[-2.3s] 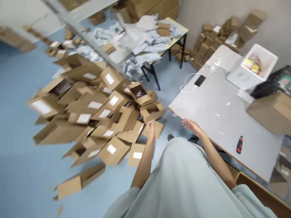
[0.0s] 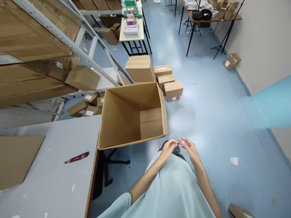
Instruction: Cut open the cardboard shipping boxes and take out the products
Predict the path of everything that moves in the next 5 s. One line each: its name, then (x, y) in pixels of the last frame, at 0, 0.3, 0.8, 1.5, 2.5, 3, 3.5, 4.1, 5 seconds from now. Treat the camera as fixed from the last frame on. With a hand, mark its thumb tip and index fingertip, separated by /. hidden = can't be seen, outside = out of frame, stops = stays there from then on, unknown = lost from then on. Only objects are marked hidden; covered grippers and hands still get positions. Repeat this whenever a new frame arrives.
large taped cardboard box: (140, 71) (140, 71) (140, 71) (140, 71) (140, 71) (131, 68) (134, 68) (161, 65) (139, 160)
left hand: (177, 143)/(177, 144) (185, 116)/(184, 119) (200, 75)/(199, 79) (188, 50)/(188, 55) (152, 57)/(153, 64) (141, 62)/(140, 67) (142, 58)/(138, 63) (179, 52)/(173, 46) (169, 142)/(160, 165)
right hand: (182, 141)/(179, 138) (185, 115)/(182, 115) (198, 77)/(195, 80) (187, 52)/(184, 58) (149, 46)/(149, 51) (141, 57)/(140, 61) (143, 52)/(140, 58) (172, 38)/(167, 41) (156, 118)/(139, 126)

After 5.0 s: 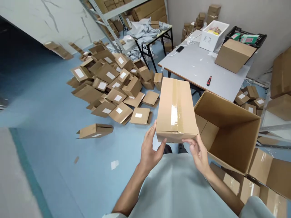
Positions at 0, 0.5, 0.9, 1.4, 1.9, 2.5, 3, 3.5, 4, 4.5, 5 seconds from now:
large taped cardboard box: (176, 109) (173, 82) (179, 72) (187, 69) (190, 65) (190, 65) (190, 65) hidden hidden hidden hidden
left hand: (164, 138)/(156, 123) (148, 78)/(144, 63) (156, 54)/(157, 49) (174, 55)/(174, 57) (178, 51)/(179, 51) (181, 76)/(184, 78) (170, 140)/(171, 143) outside outside outside unknown
right hand: (189, 145)/(194, 127) (160, 81)/(170, 77) (164, 61)/(174, 61) (184, 57)/(187, 62) (188, 52)/(188, 57) (178, 84)/(180, 88) (166, 150)/(170, 150) outside outside outside unknown

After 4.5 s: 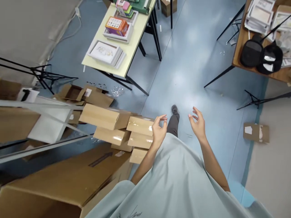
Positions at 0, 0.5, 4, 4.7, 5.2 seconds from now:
small taped cardboard box with white label: hidden hidden outside (182, 35) (165, 94)
left hand: (165, 120)/(166, 116) (179, 16)/(179, 16) outside unknown
right hand: (190, 115)/(192, 107) (200, 25)/(203, 27) outside (170, 18)/(168, 30) (157, 81)/(152, 84)

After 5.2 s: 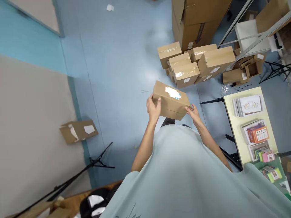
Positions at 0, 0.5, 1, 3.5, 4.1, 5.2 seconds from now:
small taped cardboard box with white label: (171, 101) (176, 67) (172, 56) (207, 54) (194, 39) outside
narrow tall taped cardboard box: (216, 62) (216, 62) (216, 62) (214, 68) (210, 56) outside
left hand: (160, 98)/(155, 94) (183, 55)/(185, 50) (186, 52)/(187, 51) (200, 46)/(202, 47) (184, 30)/(185, 31) outside
right hand: (185, 107)/(188, 104) (182, 76)/(183, 78) unknown

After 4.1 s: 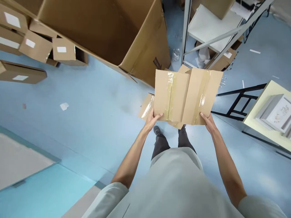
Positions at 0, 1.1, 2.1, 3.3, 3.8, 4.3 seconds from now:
small taped cardboard box with white label: (171, 96) outside outside outside outside outside
narrow tall taped cardboard box: (202, 96) (3, 103) outside outside outside outside
left hand: (162, 114)/(159, 103) outside unknown
right hand: (200, 113)/(201, 107) outside/(11, 111) outside outside outside outside

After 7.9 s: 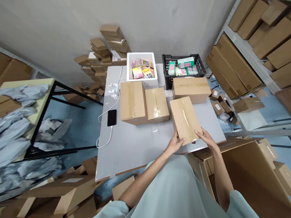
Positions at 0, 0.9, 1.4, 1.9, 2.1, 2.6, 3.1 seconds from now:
long taped cardboard box: (191, 89) (190, 91) (191, 90) (189, 91) (189, 92) (191, 94) (201, 94)
narrow tall taped cardboard box: (186, 120) (184, 118) (182, 116) (180, 117) (179, 119) (179, 115) (177, 97)
left hand: (187, 139)/(180, 126) (182, 140)/(179, 124) (182, 137)/(169, 122) (181, 138)/(173, 124) (179, 139)/(173, 125) (181, 137)/(176, 123) (174, 112)/(173, 106)
right hand: (195, 130)/(192, 125) (204, 94)/(206, 94) (187, 116)/(186, 111) (201, 84)/(205, 80) (198, 83)/(202, 81) (204, 95)/(206, 96) (210, 103)/(210, 103)

